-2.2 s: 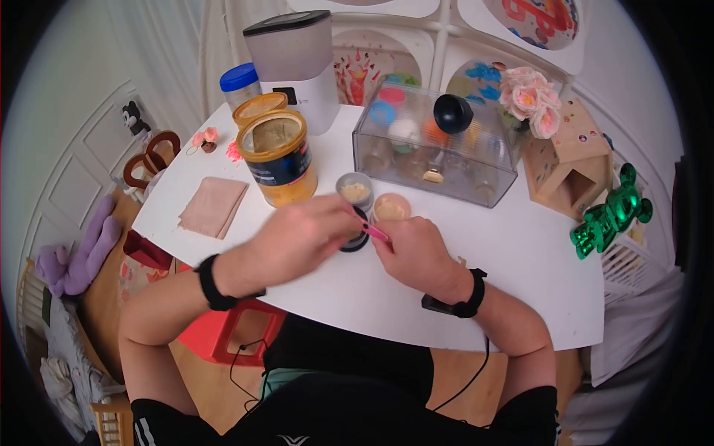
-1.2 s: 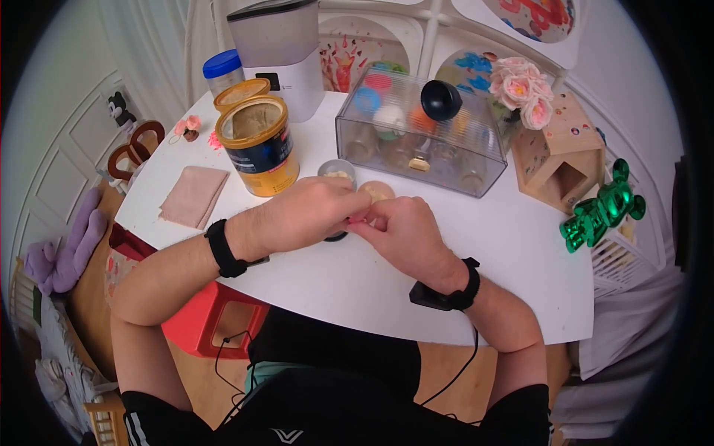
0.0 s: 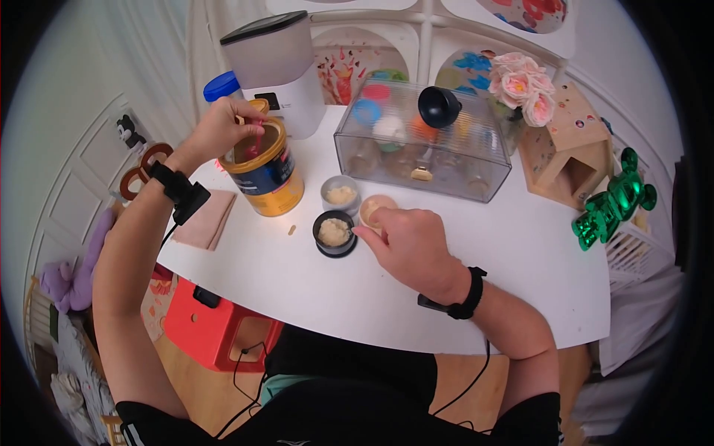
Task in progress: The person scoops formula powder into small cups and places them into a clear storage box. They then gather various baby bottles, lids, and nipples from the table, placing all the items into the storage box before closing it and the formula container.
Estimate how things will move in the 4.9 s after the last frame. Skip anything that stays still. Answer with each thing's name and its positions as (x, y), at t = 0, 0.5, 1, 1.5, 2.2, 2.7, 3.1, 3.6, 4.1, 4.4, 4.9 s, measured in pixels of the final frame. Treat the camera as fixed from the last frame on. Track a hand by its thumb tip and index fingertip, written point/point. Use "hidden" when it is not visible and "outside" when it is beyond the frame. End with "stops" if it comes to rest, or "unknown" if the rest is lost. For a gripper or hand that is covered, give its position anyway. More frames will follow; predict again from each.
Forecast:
left hand: (261, 131)/(265, 121) (260, 140)/(268, 131) (256, 144)/(261, 139) (254, 150)/(257, 152) (259, 151)/(263, 151) (201, 130)/(205, 133) (213, 113)/(223, 119) (203, 87)/(210, 91) (224, 152)/(220, 133) (243, 167)/(246, 118) (270, 171)/(288, 119)
right hand: (358, 231)/(377, 231) (361, 233)/(374, 231) (360, 235)/(371, 229) (361, 237)/(370, 231) (362, 232)/(374, 226) (459, 201)/(468, 202) (481, 212)/(493, 212) (499, 204)/(498, 194) (491, 210)/(493, 198) (490, 210)/(491, 198) (487, 213)/(489, 206)

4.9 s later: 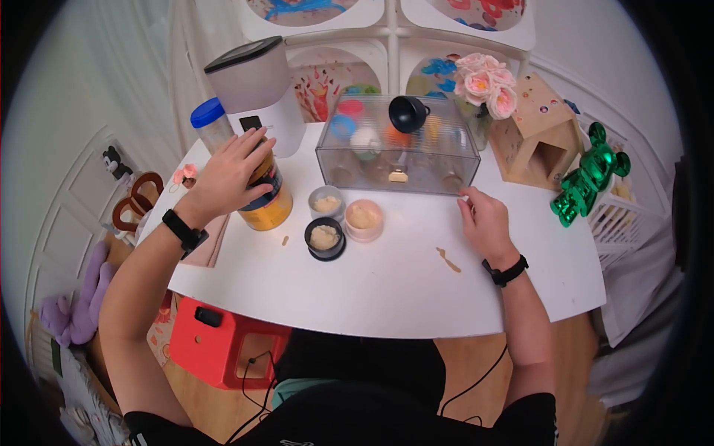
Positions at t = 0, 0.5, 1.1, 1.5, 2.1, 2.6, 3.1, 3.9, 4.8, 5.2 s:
gold and navy formula can with hinged lid: (260, 191) (260, 190) (255, 170) (257, 167) (246, 165) stops
black powder cup: (325, 239) (325, 239) (325, 239) (325, 239) (325, 239) (325, 239) (323, 238) (318, 245) (367, 128) (364, 126)
black dome lid with loop: (407, 114) (407, 114) (407, 114) (407, 114) (407, 114) (407, 114) (407, 114) (400, 113) (402, 107) (377, 93)
left hand: (261, 186)/(273, 138) (264, 184)/(274, 141) (258, 162)/(262, 120) (249, 160)/(254, 137) (252, 223)/(257, 206) (293, 252)/(288, 210) (320, 262)/(308, 214) (311, 260)/(305, 222) (369, 138)/(357, 105) (373, 131)/(359, 104)
right hand: (462, 202)/(463, 196) (461, 202)/(462, 197) (465, 196)/(473, 203) (465, 192)/(469, 193) (490, 178)/(501, 187) (495, 176)/(505, 179) (487, 160)/(486, 130) (386, 100)/(406, 96) (405, 90)/(408, 86) (372, 104)/(389, 66)

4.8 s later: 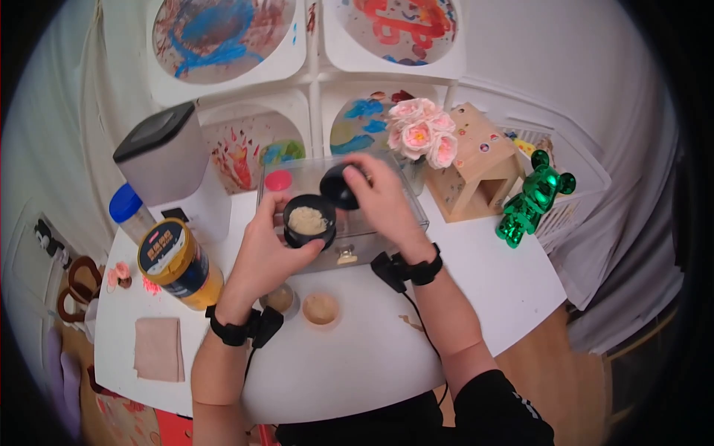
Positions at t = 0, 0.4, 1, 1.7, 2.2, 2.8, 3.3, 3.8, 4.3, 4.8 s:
black dome lid with loop: (343, 186) (318, 184) (309, 189) (310, 195) (313, 196) (311, 197) (314, 201) (321, 202) (313, 200) (322, 193)
left hand: (318, 242)/(296, 201) (321, 232)/(297, 196) (320, 227)/(292, 188) (323, 241)/(309, 197) (326, 238)/(305, 193) (328, 240)/(308, 195) (330, 242)/(307, 199) (335, 243)/(296, 182) (333, 238)/(286, 176) (277, 311)/(250, 267)
right hand: (347, 172)/(347, 162) (317, 206)/(330, 151) (305, 224)/(320, 162) (306, 232)/(316, 165) (308, 222)/(323, 167) (303, 227)/(318, 166) (302, 233)/(321, 171) (306, 225)/(327, 170) (303, 235)/(318, 177) (310, 226)/(330, 172)

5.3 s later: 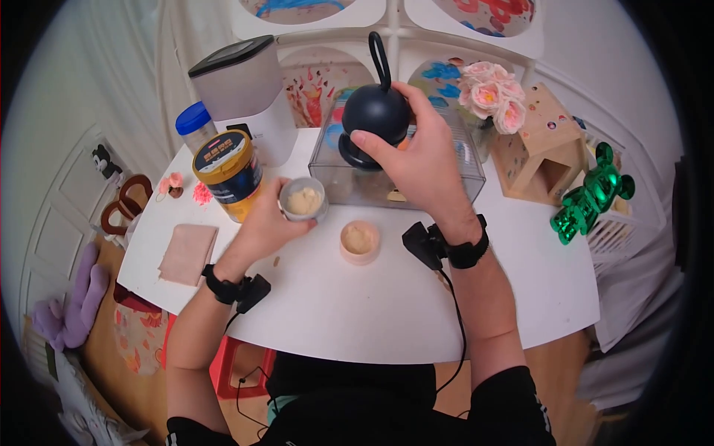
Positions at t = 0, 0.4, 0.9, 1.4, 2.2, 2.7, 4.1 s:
black powder cup: (363, 148) (424, 139) (410, 155) (403, 163) (402, 158) stops
grey powder cup: (303, 200) (402, 159) (396, 174) (391, 182) stops
black dome lid with loop: (376, 114) (452, 108) (433, 121) (427, 126) stops
left hand: (315, 222)/(299, 187) (421, 182)/(408, 137) (419, 194)/(411, 150) (412, 207)/(417, 156) (412, 201)/(414, 156) (415, 200)/(408, 155) (419, 197)/(402, 152)
right hand: (358, 136)/(386, 90) (438, 122)/(470, 83) (419, 141)/(452, 94) (418, 147)/(444, 94) (405, 156)/(445, 96) (398, 159)/(444, 96) (389, 162)/(438, 104)

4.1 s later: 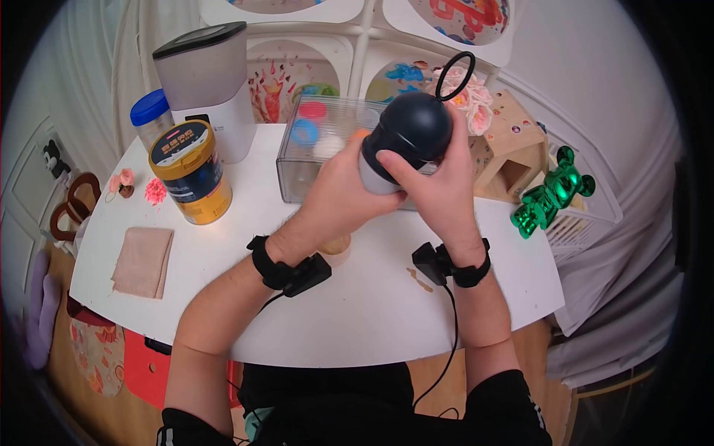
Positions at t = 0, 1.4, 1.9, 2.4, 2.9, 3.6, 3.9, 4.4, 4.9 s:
black powder cup: (388, 154) (379, 152) (382, 157) (389, 160) (417, 143) (414, 142) (418, 139) stops
grey powder cup: (375, 178) (366, 172) (368, 179) (374, 183) (401, 167) (398, 168) (401, 164) (401, 165) (395, 164)
pink powder cup: (336, 245) (336, 245) (336, 245) (336, 245) (336, 245) (353, 234) (372, 201) (368, 180) (370, 182)
black dome lid with loop: (416, 125) (403, 121) (407, 120) (413, 121) (444, 113) (438, 114) (444, 112) stops
left hand: (405, 194)/(385, 148) (394, 193)/(381, 143) (396, 203)/(394, 157) (405, 204)/(400, 151) (340, 225)/(336, 189) (339, 253)/(344, 215) (369, 226)/(364, 182) (377, 205)/(365, 158) (397, 202)/(384, 160)
right hand: (382, 156)/(429, 102) (378, 163)/(416, 104) (380, 163)/(416, 100) (385, 169)/(414, 100) (405, 146)/(448, 98) (401, 144)/(443, 100) (406, 141)/(447, 101) stops

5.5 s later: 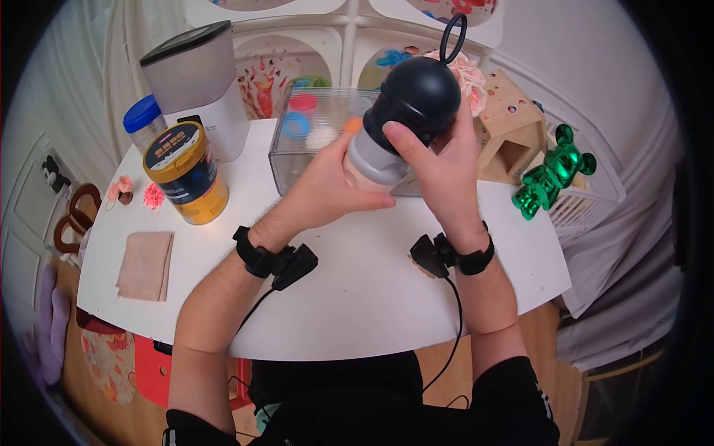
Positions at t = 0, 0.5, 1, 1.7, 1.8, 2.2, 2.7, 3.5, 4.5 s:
black powder cup: (395, 124) (389, 125) (387, 119) (382, 113) (389, 118) (389, 125) (383, 126) (376, 134) (274, 200)
grey powder cup: (376, 158) (373, 159) (373, 156) (365, 152) (366, 155) (367, 156) (360, 158) (367, 168) (286, 232)
pink powder cup: (361, 178) (359, 179) (361, 176) (356, 172) (357, 173) (357, 176) (356, 179) hidden (297, 255)
black dome lid with loop: (421, 93) (411, 87) (405, 81) (396, 70) (409, 80) (408, 87) (396, 87) (381, 89) (255, 162)
left hand: (393, 201)/(385, 142) (390, 196)/(385, 153) (394, 191)/(386, 150) (388, 186)/(379, 140) (391, 187)/(383, 137) (390, 189)/(384, 138) (394, 189)/(376, 131) (392, 200)/(385, 143) (273, 207)/(257, 124)
right hand: (385, 128)/(423, 80) (381, 135)/(413, 78) (383, 130)/(418, 75) (379, 143)/(395, 85) (374, 146)/(397, 86) (371, 153)/(390, 90) (361, 154)/(389, 100) (351, 166)/(376, 108) (351, 209)/(362, 139)

